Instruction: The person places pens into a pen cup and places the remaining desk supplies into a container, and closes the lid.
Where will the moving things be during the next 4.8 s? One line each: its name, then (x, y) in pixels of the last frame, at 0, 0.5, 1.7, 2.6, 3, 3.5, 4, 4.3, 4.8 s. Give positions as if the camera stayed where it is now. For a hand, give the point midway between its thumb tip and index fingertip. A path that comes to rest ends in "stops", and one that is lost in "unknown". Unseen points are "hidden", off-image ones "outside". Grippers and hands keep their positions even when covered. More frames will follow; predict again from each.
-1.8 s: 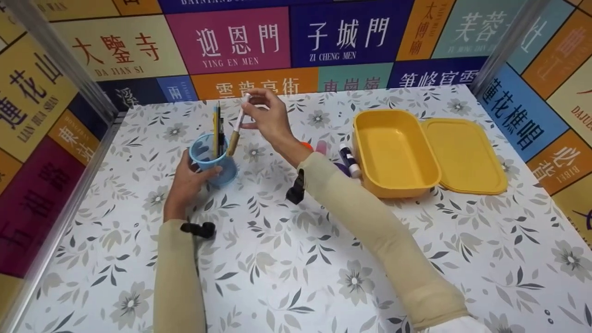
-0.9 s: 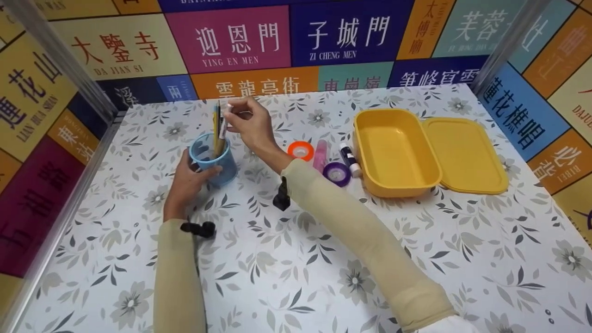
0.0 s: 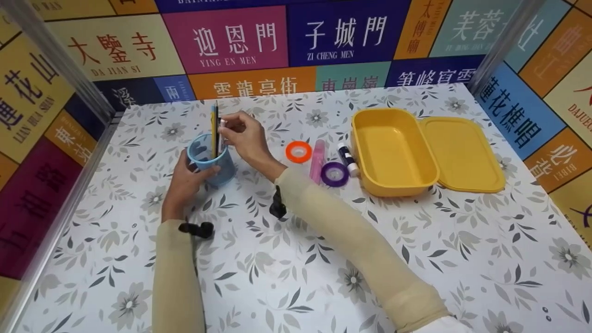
right hand: (226, 121) (225, 125) (280, 126) (375, 117) (419, 114) (436, 126) (432, 141) stops

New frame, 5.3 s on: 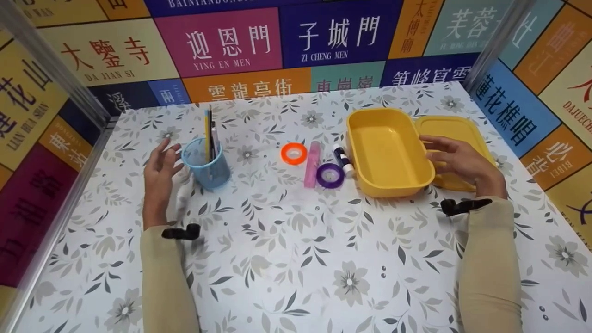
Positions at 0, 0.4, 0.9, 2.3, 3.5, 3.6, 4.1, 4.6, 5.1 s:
pink glue tube: (313, 165) (313, 165) (313, 165) (313, 165) (312, 164) (312, 164) (313, 164) (328, 158) (355, 145)
left hand: (178, 140) (171, 128) (187, 117) (287, 154) (316, 164) (316, 164) (318, 163) (331, 158) (356, 147)

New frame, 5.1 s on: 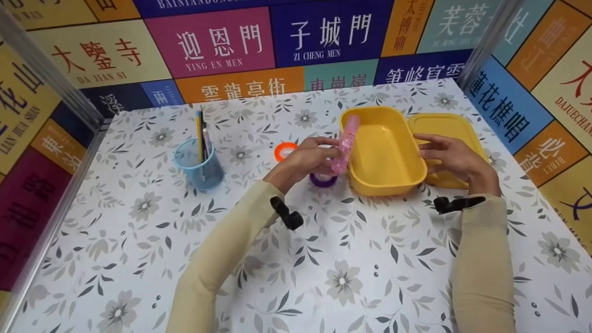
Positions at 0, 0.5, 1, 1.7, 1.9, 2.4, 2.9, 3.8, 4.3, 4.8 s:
pink glue tube: (346, 144) (367, 145) (384, 149) (393, 160) (392, 166) (390, 176) stops
left hand: (348, 146) (368, 147) (384, 150) (391, 160) (389, 163) (390, 170) (392, 170) (368, 130) (342, 123) (336, 130)

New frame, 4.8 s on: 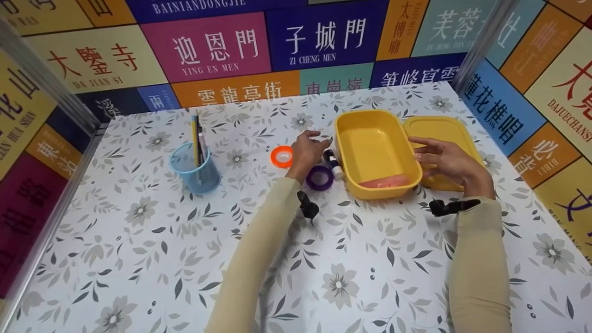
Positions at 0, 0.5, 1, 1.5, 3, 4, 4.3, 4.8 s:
navy and white glue stick: (333, 163) (333, 163) (333, 163) (334, 163) (331, 145) (363, 144) (367, 148) (374, 158)
left hand: (331, 133) (334, 141) (333, 144) (336, 150) (338, 128) (374, 123) (380, 131) (390, 145)

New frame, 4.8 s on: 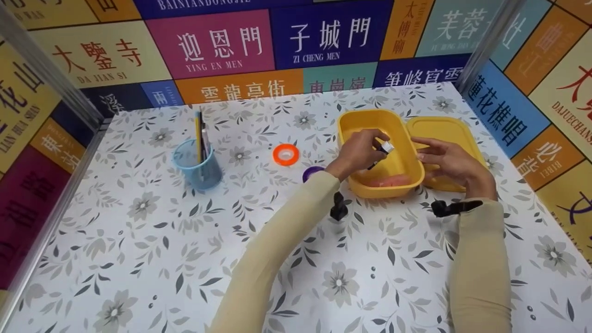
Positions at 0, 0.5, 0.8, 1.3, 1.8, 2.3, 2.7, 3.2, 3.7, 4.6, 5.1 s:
navy and white glue stick: (376, 157) (374, 166) (375, 167) (374, 174) stops
left hand: (393, 145) (392, 154) (391, 157) (393, 155) (373, 134) (346, 140) (329, 148) (319, 156) (322, 165) stops

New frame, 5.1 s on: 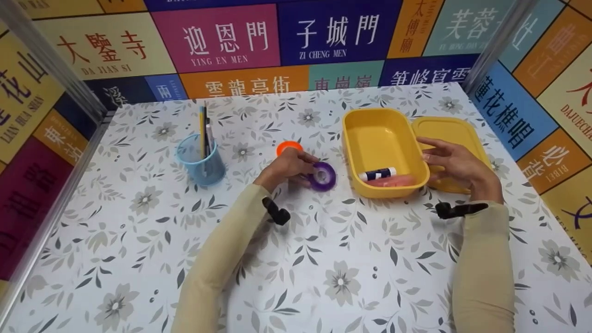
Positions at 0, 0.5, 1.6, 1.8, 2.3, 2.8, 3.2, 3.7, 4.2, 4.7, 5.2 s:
purple tape roll: (321, 176) (323, 166) (357, 143) (361, 143) (370, 139) (378, 141) (388, 141) (388, 145) (390, 155) (390, 156) (386, 157)
left hand: (323, 164) (323, 154) (355, 134) (359, 133) (368, 129) (377, 130) (385, 130) (386, 137) (387, 146) (386, 149) (383, 133)

